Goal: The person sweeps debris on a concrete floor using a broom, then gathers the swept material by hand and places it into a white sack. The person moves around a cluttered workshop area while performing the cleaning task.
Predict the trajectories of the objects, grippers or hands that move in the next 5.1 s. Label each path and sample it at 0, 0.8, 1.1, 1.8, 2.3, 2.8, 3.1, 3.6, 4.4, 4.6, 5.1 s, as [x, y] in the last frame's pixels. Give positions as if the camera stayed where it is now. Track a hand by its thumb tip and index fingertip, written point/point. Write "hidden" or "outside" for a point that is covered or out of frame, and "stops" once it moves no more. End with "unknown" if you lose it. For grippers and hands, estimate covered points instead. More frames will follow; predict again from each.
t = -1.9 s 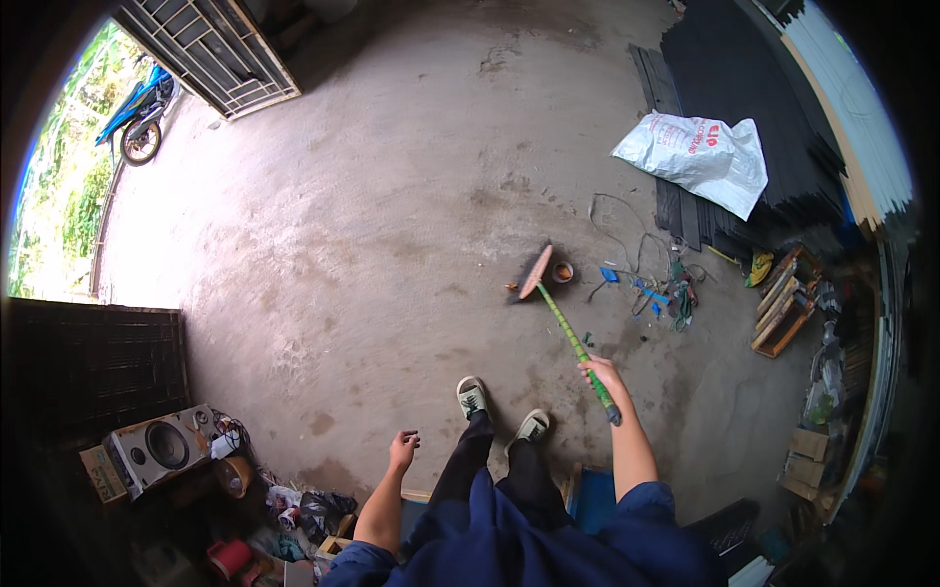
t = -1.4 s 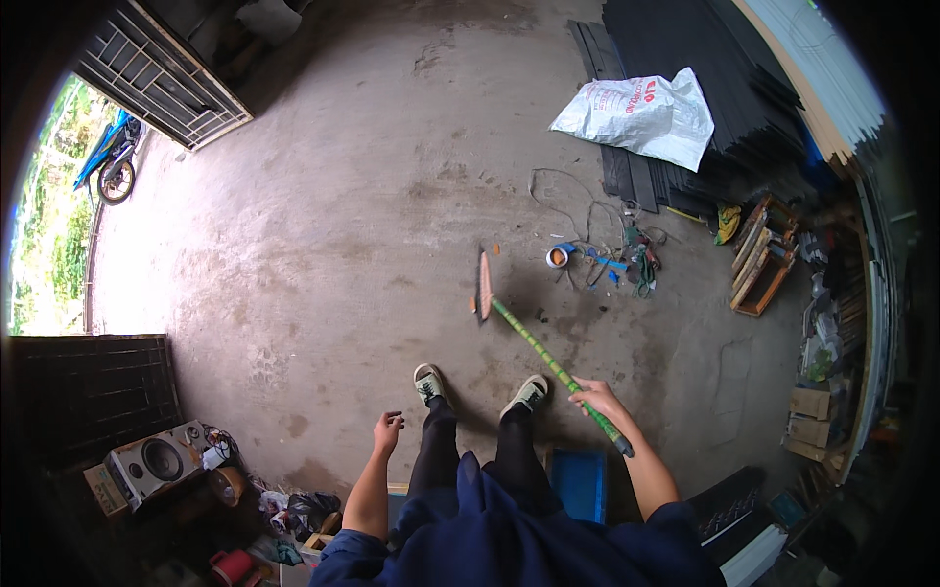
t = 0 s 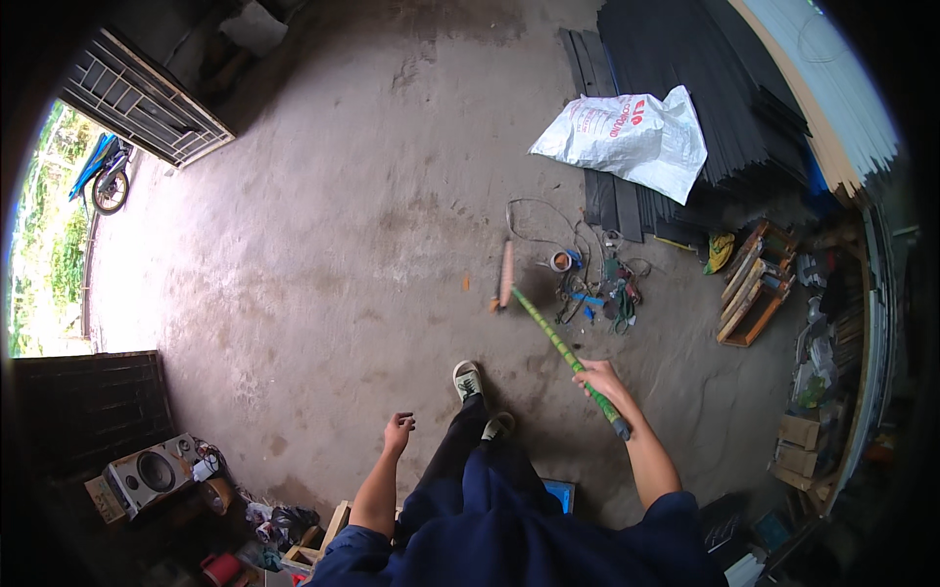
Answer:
green-handled broom: [555, 339] [544, 265] [481, 195] [598, 211] [609, 243] [504, 216] [525, 263] [543, 308] [589, 400] [590, 388] [625, 349]
left hand: [410, 418]/[410, 415] [411, 423]/[410, 421] [418, 392]/[417, 389] [482, 310]/[478, 309] [472, 312]/[470, 309] [431, 320]/[432, 318] [407, 340]/[407, 338] [434, 339]/[435, 336] [439, 373]/[439, 369] [450, 370]/[450, 365] [447, 387]/[447, 383]
right hand: [575, 378]/[575, 357] [571, 300]/[565, 293] [502, 218]/[503, 219] [626, 237]/[624, 237] [624, 266]/[625, 270] [526, 248]/[526, 249] [542, 296]/[543, 294] [566, 349]/[568, 332] [601, 450]/[606, 427] [598, 441]/[604, 419] [638, 384]/[637, 382]

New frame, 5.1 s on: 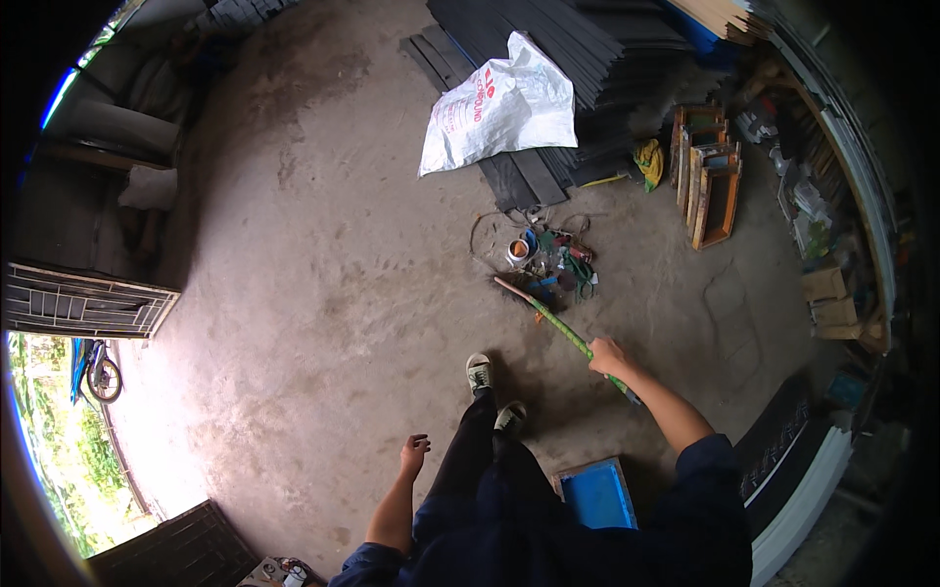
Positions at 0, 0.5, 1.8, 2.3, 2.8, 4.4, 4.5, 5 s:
green-handled broom: [568, 333] [586, 323] [674, 226] [693, 179] [663, 173] [649, 195] stops
left hand: [426, 440]/[426, 436] [422, 372]/[422, 369] [469, 294]/[468, 291] [580, 224]/[576, 223] [578, 232]/[573, 232] [501, 227]/[509, 217] [503, 225]/[511, 216] [509, 231]/[507, 227]
right hand: [598, 361]/[597, 359] [614, 357]/[614, 333] [705, 223]/[689, 228] [708, 156]/[710, 154] [659, 136]/[662, 142] [535, 218]/[539, 208] [534, 217]/[539, 208] [550, 231]/[549, 222]

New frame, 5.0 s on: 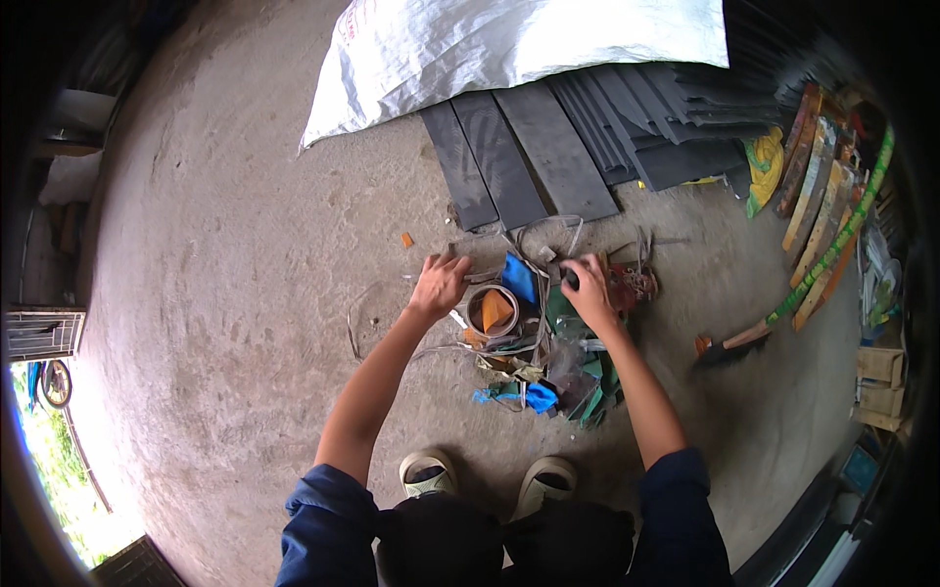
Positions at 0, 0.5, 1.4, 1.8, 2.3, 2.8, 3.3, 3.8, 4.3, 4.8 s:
tangle of cords, scraps and a white can: [535, 323] [554, 324] [554, 325] [597, 356] [580, 365] [577, 350] [571, 279] [709, 124] hidden hidden
left hand: [469, 278]/[468, 267] [489, 317]/[458, 283] [515, 306]/[513, 288] [525, 396]/[521, 338] [530, 381]/[536, 351] [551, 353]/[558, 340] [536, 286]/[543, 262] unknown
right hand: [567, 284]/[567, 263] [643, 260]/[669, 256] [581, 281]/[588, 263] [664, 345]/[676, 324] [605, 375]/[631, 355] [608, 352]/[580, 352] [577, 315]/[635, 257] [884, 176]/[810, 99] unknown

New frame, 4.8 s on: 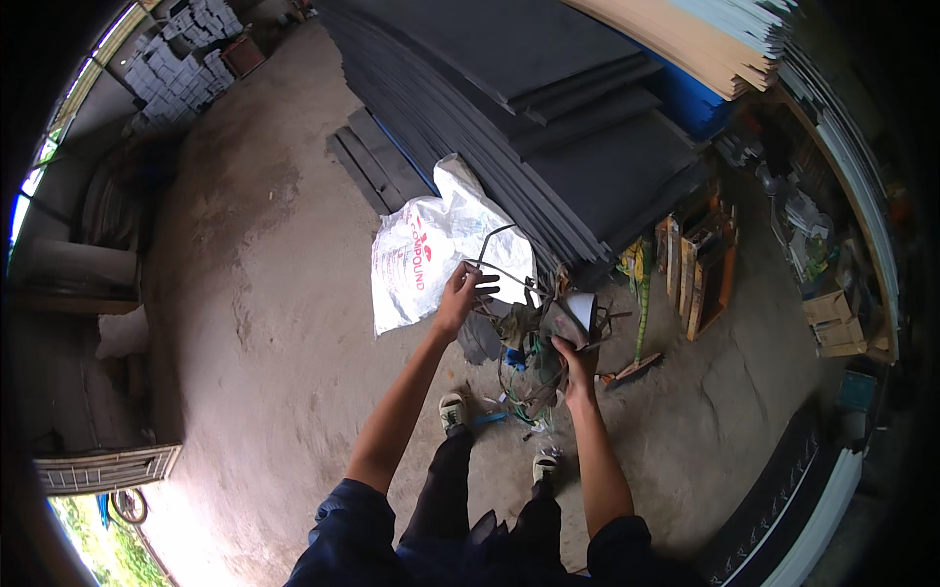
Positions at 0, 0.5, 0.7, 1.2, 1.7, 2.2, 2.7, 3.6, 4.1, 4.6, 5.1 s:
white woven sack with red print: [438, 249] [438, 257] [441, 257] [434, 261] [441, 271] [457, 272] [446, 256] [442, 264] stops
tangle of cords, scraps and a white can: [552, 338] [537, 310] [532, 308] [446, 236] [413, 254] [395, 233] [386, 235] hidden hidden hidden hidden
left hand: [479, 272]/[487, 272] [503, 224]/[496, 217] [478, 230]/[470, 228] [380, 258]/[372, 249] [356, 273]/[350, 264] [352, 264]/[336, 247] [395, 197]/[391, 181] [396, 421]/[387, 412] [481, 442]/[470, 430] [494, 407]/[480, 394] [495, 385]/[482, 373]
right hand: [557, 341]/[567, 323] [528, 315]/[555, 308] [521, 321]/[558, 314] [438, 256]/[460, 231] [432, 271]/[438, 252] [471, 305]/[480, 312] [457, 290]/[459, 297] [594, 405]/[593, 400] [587, 421]/[595, 413] [593, 376]/[606, 371] [552, 360]/[556, 350]

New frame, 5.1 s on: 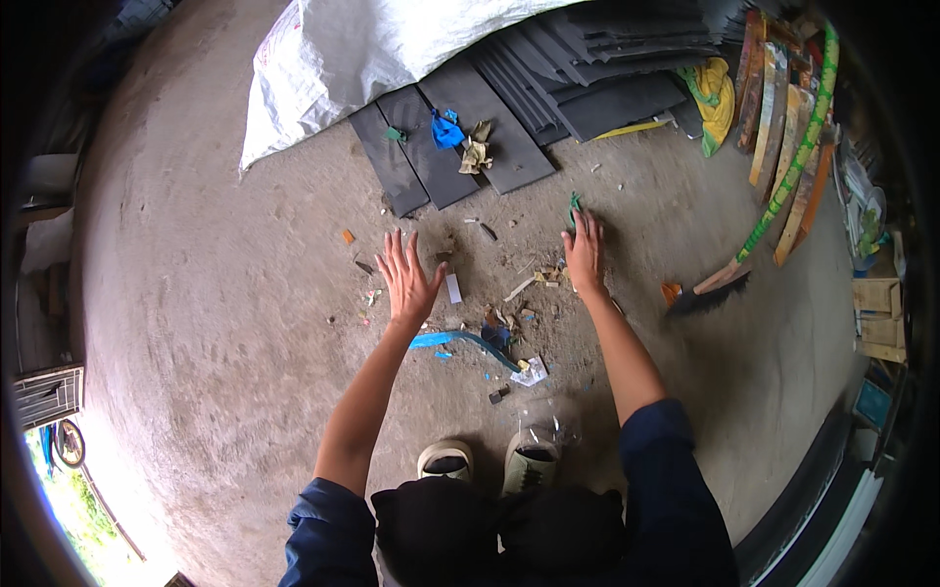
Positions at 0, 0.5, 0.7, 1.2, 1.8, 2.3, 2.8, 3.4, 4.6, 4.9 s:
bunch of blue plastic and paper scraps: [470, 339] [470, 339] [470, 339] [470, 339] [470, 339] [470, 339] [490, 317] [491, 314] [616, 287] [567, 268]
left hand: [442, 265]/[415, 232] [432, 194]/[407, 165] [425, 162]/[415, 133] [440, 144]/[441, 132] [434, 260]/[433, 252] [490, 394]/[505, 361] [499, 401]/[509, 367] [485, 362]/[471, 317] [481, 300]/[479, 269] [518, 317]/[519, 269]
right hand: [570, 232]/[580, 212] [511, 174]/[496, 150] [496, 173]/[471, 155] [494, 178]/[481, 159] [534, 255]/[522, 235] [552, 398]/[558, 349] [549, 396]/[551, 385] [503, 381]/[534, 332] [616, 309]/[630, 288] [561, 302]/[578, 264]

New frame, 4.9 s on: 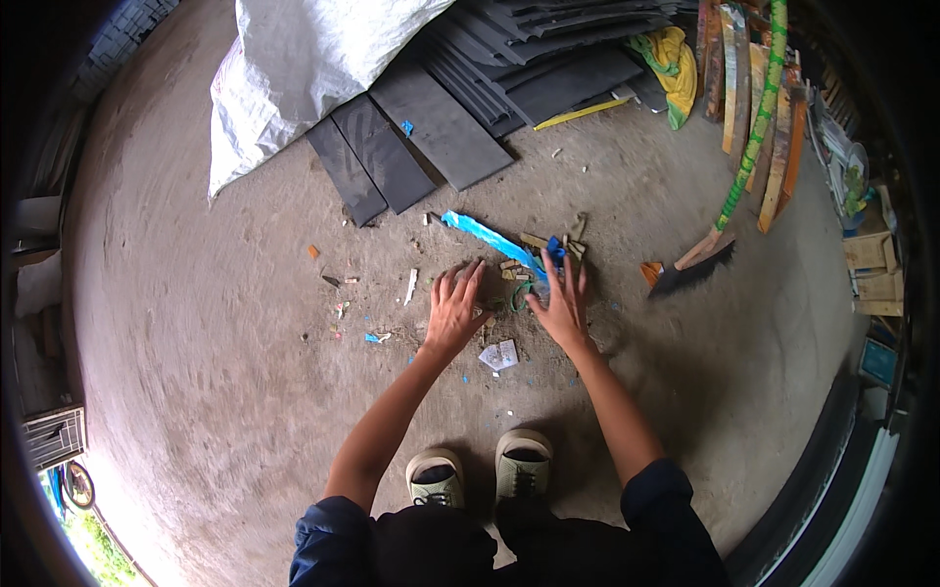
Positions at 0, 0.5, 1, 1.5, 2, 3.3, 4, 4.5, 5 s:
green-handled broom: [754, 147] [754, 147] [754, 147] [754, 147] [754, 147] [754, 147] [754, 147] [711, 64] [778, 173]
white woven sack with red print: [301, 66] [301, 66] [301, 66] [301, 66] [301, 66] outside hidden hidden hidden
bunch of blue plastic and paper scraps: [540, 258] [471, 283] [463, 303] [470, 294] outside hidden hidden hidden hidden
left hand: [491, 313]/[484, 263] [458, 316]/[453, 266] [461, 311]/[461, 288] [460, 295]/[466, 281] [408, 54]/[423, 62] unknown
right hand: [535, 293]/[548, 251] [469, 332]/[475, 282] [486, 307]/[475, 287] [474, 304]/[471, 275] [486, 108]/outside unknown

